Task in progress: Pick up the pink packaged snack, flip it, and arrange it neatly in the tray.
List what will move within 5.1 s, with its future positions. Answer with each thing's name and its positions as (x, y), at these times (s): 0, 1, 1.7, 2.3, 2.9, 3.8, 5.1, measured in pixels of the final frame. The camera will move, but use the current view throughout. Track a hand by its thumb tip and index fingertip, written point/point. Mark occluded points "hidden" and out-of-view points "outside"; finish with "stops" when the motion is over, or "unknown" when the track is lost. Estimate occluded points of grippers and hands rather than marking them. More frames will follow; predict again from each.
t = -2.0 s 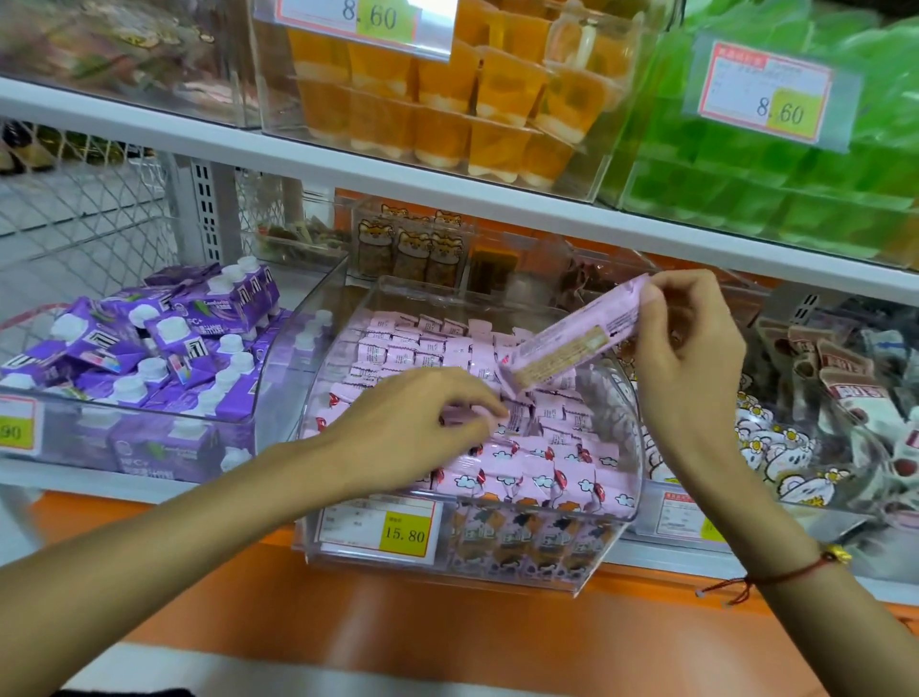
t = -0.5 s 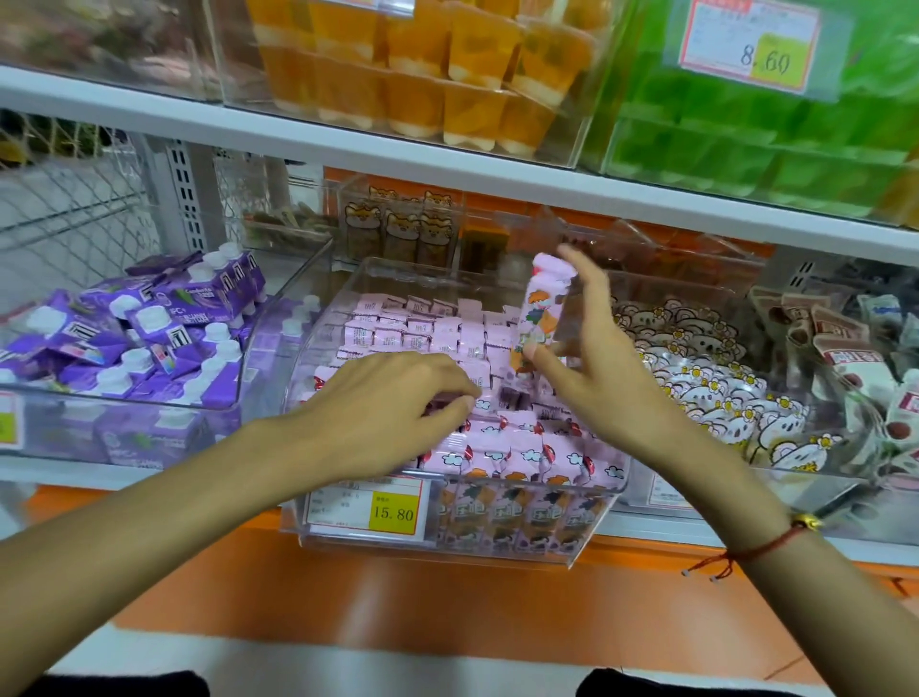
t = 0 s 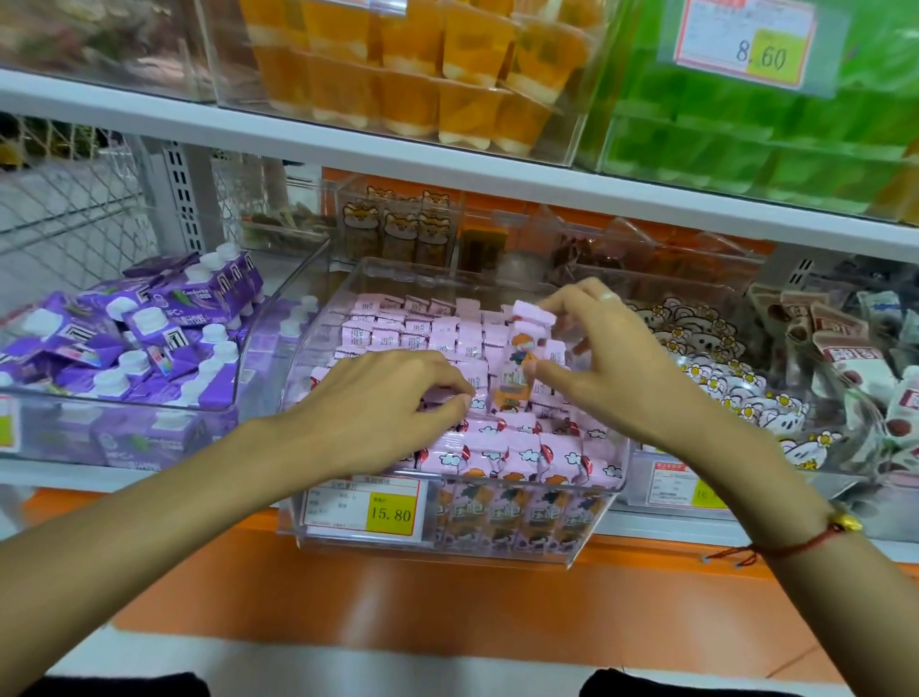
pink wrapped snack bar: hidden hidden (536, 397) (559, 325) (510, 309) (547, 349) hidden
left hand: (470, 393)/(477, 387) (509, 416)/(525, 389) (505, 424)/(529, 407) (519, 359)/(511, 295) (445, 259)/(489, 334) (492, 404)/(503, 396) (567, 408)/(571, 411)
right hand: (519, 360)/(526, 319) (527, 384)/(524, 376) (537, 368)/(535, 374) (628, 279)/(605, 282) (512, 345)/(508, 301) (529, 362)/(556, 300) (609, 375)/(594, 360)

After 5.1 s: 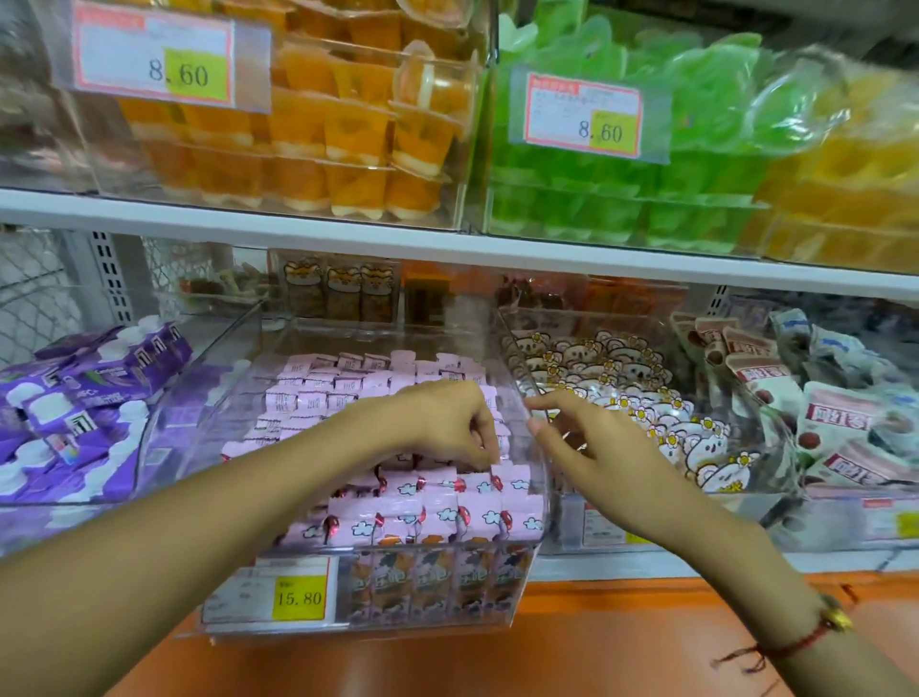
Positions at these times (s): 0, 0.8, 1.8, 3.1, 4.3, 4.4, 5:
pink wrapped snack bar: hidden (492, 365) (532, 373) hidden hidden hidden hidden
left hand: (495, 456)/(501, 458) (440, 323)/(458, 331) (470, 454)/(482, 415) (289, 372)/(309, 314) (233, 422)/(250, 385) (234, 426)/(249, 386) (244, 431)/(220, 354)
right hand: (526, 421)/(514, 406) (502, 393)/(509, 358) (539, 359)/(566, 329) (482, 377)/(467, 369) (280, 435)/(284, 420) (286, 432)/(285, 433) (367, 304)/(353, 308)

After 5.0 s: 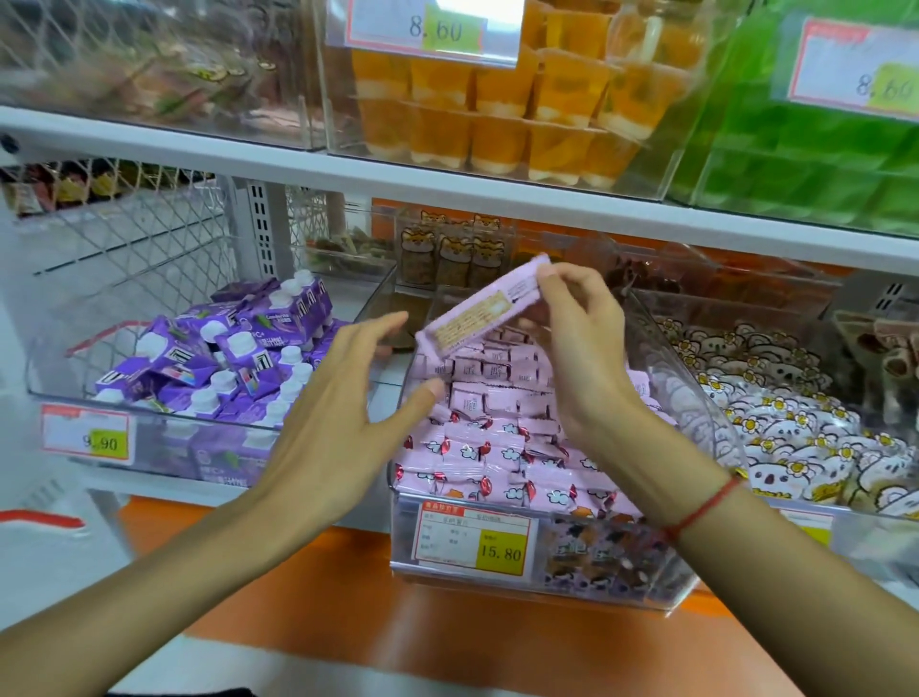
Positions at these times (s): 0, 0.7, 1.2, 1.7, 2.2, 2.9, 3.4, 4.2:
pink wrapped snack bar: (482, 312) (471, 381) (518, 310) (431, 403) hidden hidden hidden hidden
pink wrapped snack bar: hidden hidden hidden hidden (468, 404) (468, 402) (470, 340) (521, 339)
left hand: (439, 385)/(412, 310) (461, 361)/(469, 367) (430, 387)/(413, 337) (415, 391)/(423, 353) (437, 360)/(449, 314) (485, 365)/(488, 363) (456, 270)/(459, 269) (504, 302)/(500, 314)
right hand: (544, 274)/(531, 276) (468, 399)/(459, 322) (506, 313)/(533, 301) (428, 388)/(436, 385) (507, 383)/(492, 361) (502, 404)/(514, 443) (505, 387)/(501, 380) (600, 281)/(507, 344)

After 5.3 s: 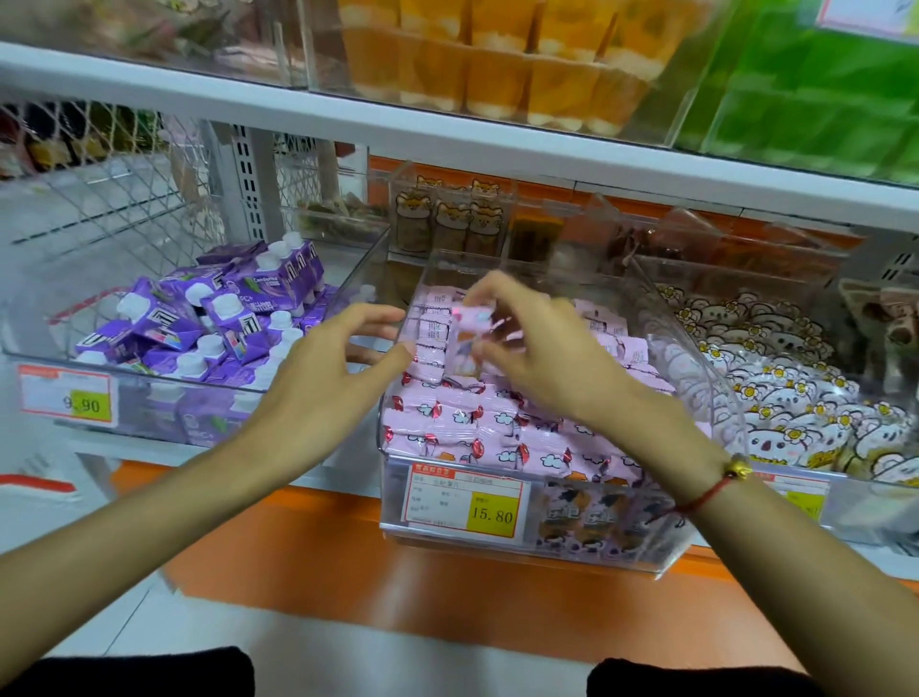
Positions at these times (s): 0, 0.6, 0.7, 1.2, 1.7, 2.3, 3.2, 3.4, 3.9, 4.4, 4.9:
pink wrapped snack bar: hidden hidden hidden hidden (496, 370) (509, 318) (561, 308) (561, 310) (556, 301) (555, 300) (515, 299)
left hand: (413, 343)/(413, 310) (458, 325)/(485, 307) (469, 342)/(487, 328) (486, 341)/(497, 340) (507, 361)/(504, 355) (523, 252)/(526, 254) (464, 325)/(498, 302) (515, 310)/(581, 208) (541, 293)/(530, 307) (537, 291)/(556, 212) (517, 280)/(515, 246)
right hand: (468, 342)/(462, 308) (527, 347)/(507, 321) (543, 353)/(523, 337) (540, 359)/(519, 343) (518, 392)/(502, 381) (523, 345)/(540, 323) (573, 301)/(558, 293) (577, 286)/(536, 289) (620, 250)/(562, 284) (570, 278)/(567, 252) (515, 375)/(520, 346)

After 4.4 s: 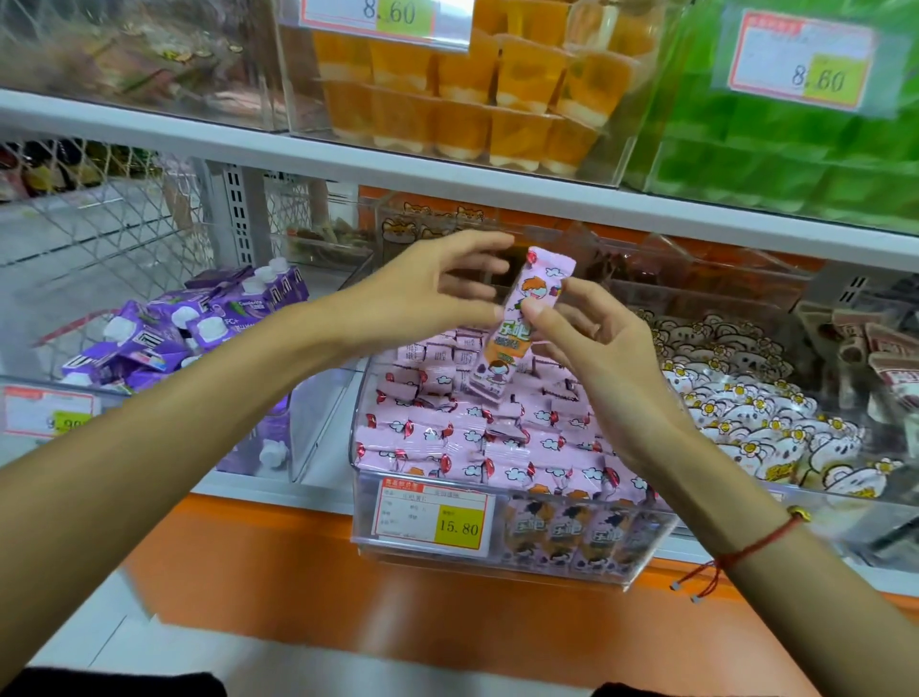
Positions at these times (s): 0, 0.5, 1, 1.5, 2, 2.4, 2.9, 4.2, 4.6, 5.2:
pink wrapped snack bar: (518, 323) (482, 322) (478, 356) hidden hidden hidden hidden hidden hidden hidden
pink wrapped snack bar: hidden hidden hidden hidden hidden hidden (498, 391) (485, 337) (509, 320) (484, 347)
left hand: (501, 315)/(519, 243) (484, 305)/(482, 273) (481, 349)/(479, 317) (388, 356)/(386, 305) (384, 363)/(391, 337) (474, 352)/(494, 333) (507, 389)/(486, 382) (488, 301)/(501, 329) (501, 309)/(510, 294) (483, 337)/(488, 315)
right hand: (530, 303)/(529, 279) (486, 394)/(493, 366) (485, 392)/(492, 385) (466, 359)/(448, 348) (431, 394)/(414, 418) (533, 362)/(518, 353) (485, 394)/(493, 392) (508, 354)/(499, 287) (508, 338)/(504, 311) (518, 400)/(514, 381)

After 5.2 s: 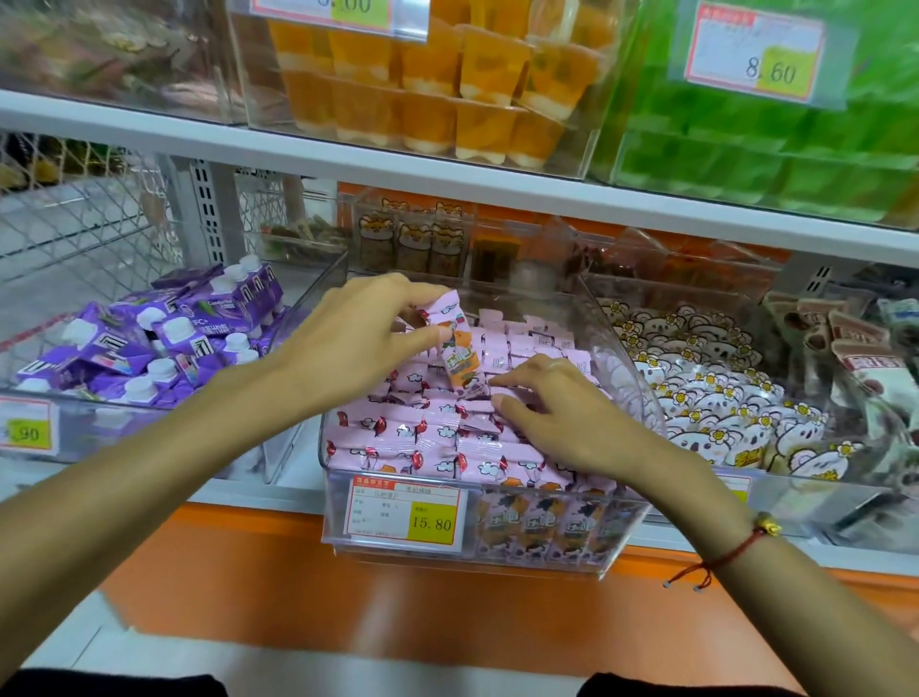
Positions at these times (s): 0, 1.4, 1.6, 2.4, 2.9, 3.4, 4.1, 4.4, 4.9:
pink wrapped snack bar: hidden (498, 389) (507, 400) (527, 338) (540, 331) (509, 346) (530, 348) (506, 381) hidden
left hand: (453, 331)/(459, 309) (509, 387)/(485, 380) (511, 399)/(484, 372) (511, 349)/(526, 324) (510, 306)/(489, 346) (500, 286)/(485, 347) (497, 393)/(475, 373) (479, 377)/(475, 380) (510, 390)/(529, 372)
right hand: (492, 394)/(489, 376) (496, 385)/(504, 386) (499, 378)/(502, 385) (583, 301)/(567, 307) (551, 304)/(555, 287) (508, 353)/(500, 291) (516, 347)/(535, 308) (509, 376)/(494, 355) (578, 322)/(559, 314)

